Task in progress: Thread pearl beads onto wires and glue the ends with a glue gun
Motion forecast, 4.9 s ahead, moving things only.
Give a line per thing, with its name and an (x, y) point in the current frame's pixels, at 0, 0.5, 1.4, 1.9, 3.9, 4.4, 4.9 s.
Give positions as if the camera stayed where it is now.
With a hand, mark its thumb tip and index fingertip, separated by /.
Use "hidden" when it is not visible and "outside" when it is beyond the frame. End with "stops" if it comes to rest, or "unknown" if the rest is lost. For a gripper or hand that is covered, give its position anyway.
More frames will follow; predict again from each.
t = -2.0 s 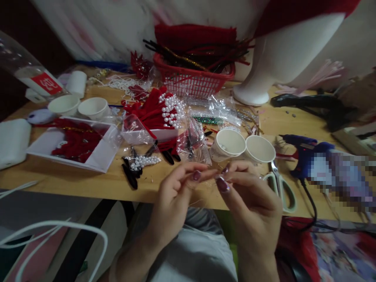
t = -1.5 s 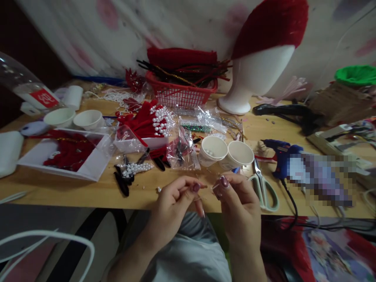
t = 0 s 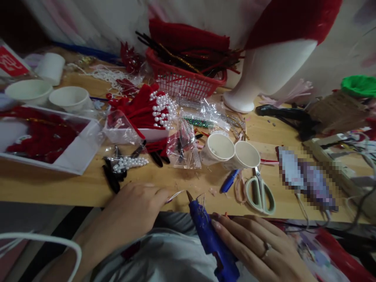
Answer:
blue hot glue gun: (209, 235) (198, 231) (197, 235) (199, 235) hidden (281, 151) (285, 151)
thin wire with pale pink ribbon: (174, 196) (171, 201) (171, 201) (172, 201) (169, 196) (180, 178) (188, 180)
left hand: (158, 198)/(166, 205) (151, 202)/(157, 213) (157, 200)/(157, 212) (157, 201)/(161, 210) (154, 196)/(164, 199) (170, 180)/(176, 187) (177, 181)/(181, 189)
right hand: (243, 249)/(212, 227) (228, 246)/(202, 229) (224, 247)/(200, 233) (228, 242)/(204, 229) unknown

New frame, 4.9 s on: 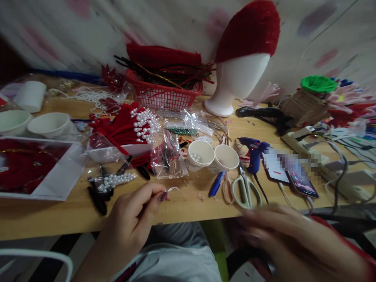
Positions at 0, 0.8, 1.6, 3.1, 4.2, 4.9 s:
thin wire with pale pink ribbon: (171, 190) (174, 198) (170, 203) (185, 204) (190, 213) (189, 208)
left hand: (160, 192)/(166, 200) (159, 200)/(168, 206) (154, 202)/(163, 207) (160, 210)/(176, 214) (164, 219)/(180, 222) (165, 214)/(180, 218)

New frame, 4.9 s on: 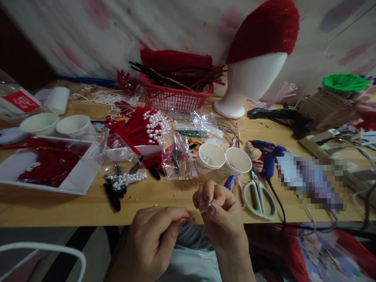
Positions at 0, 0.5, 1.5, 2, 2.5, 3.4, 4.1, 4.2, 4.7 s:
thin wire with pale pink ribbon: (200, 211) (192, 212) (207, 209) (205, 194) (167, 209) (165, 217) (166, 209) (166, 209) (169, 201)
left hand: (176, 215)/(190, 220) (173, 200)/(182, 193) (201, 209)/(207, 224) (174, 185)/(174, 189) (167, 180)/(179, 168) (169, 196)/(184, 170) (165, 191)/(174, 166) (164, 192)/(174, 166) (168, 187)/(177, 159)
right hand: (208, 211)/(212, 217) (204, 223)/(207, 219) (209, 216)/(207, 198) (207, 199)/(210, 200) (151, 233)/(165, 227) (159, 224)/(169, 241) (163, 214)/(166, 233) (164, 213)/(166, 235) (175, 209)/(165, 209)

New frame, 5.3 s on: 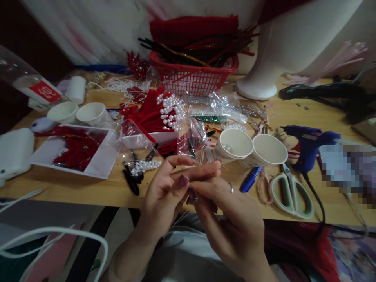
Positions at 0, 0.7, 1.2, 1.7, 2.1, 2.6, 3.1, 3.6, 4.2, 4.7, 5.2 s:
thin wire with pale pink ribbon: (190, 186) (195, 188) (196, 190) (193, 186) (192, 188) (190, 192) (192, 194) (195, 192) (193, 190) (192, 193) (194, 199)
left hand: (188, 174)/(194, 164) (186, 174)/(192, 182) (189, 181)/(195, 187) (187, 179)/(193, 187) (186, 176)/(188, 185) (190, 180)/(191, 186) (195, 184)/(192, 187) (195, 186)/(190, 186) (198, 187)/(191, 185) unknown
right hand: (196, 194)/(183, 192) (200, 194)/(192, 192) (202, 195)/(191, 195) (200, 195)/(187, 195) (198, 196)/(193, 195) (193, 204)/(194, 212) (197, 200)/(198, 212) (196, 199)/(193, 201) (202, 197)/(192, 196) (200, 201)/(192, 202) (204, 210)/(192, 209)

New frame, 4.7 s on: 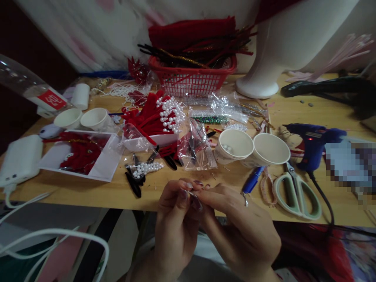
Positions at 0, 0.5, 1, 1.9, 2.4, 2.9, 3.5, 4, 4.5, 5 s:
thin wire with pale pink ribbon: (192, 194) (193, 201) (192, 203) (191, 206) (192, 208) (190, 205) (186, 205) (184, 205) stops
right hand: (199, 202)/(191, 204) (203, 212)/(191, 211) (202, 214)/(191, 216) (199, 219)/(188, 215) (198, 216)/(187, 216) (199, 217)/(186, 216) (194, 212)/(188, 216) (200, 214)/(181, 212) (197, 210)/(180, 211) (200, 213)/(177, 212)

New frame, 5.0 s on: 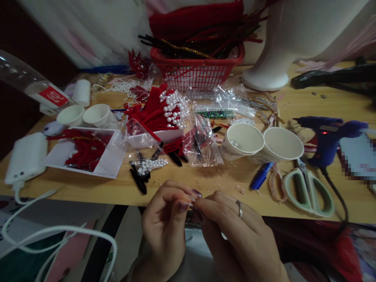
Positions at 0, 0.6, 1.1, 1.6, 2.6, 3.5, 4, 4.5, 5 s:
thin wire with pale pink ribbon: (192, 204) (194, 202) (193, 203) (191, 207) (193, 206) (194, 205) (204, 205) (221, 218) (215, 204)
left hand: (185, 196)/(191, 207) (192, 205)/(193, 202) (189, 201)/(190, 208) (190, 207)/(188, 209) (192, 207)/(188, 210) (195, 205)/(187, 213) (207, 204)/(199, 209) (220, 214)/(211, 221) (209, 199)/(204, 201)
right hand: (209, 212)/(186, 210) (207, 208)/(190, 211) (202, 209)/(193, 214) (199, 213)/(194, 216) (200, 212)/(196, 214) (199, 208)/(197, 214) (207, 209)/(209, 214) (231, 230)/(217, 224) (226, 215)/(222, 216)

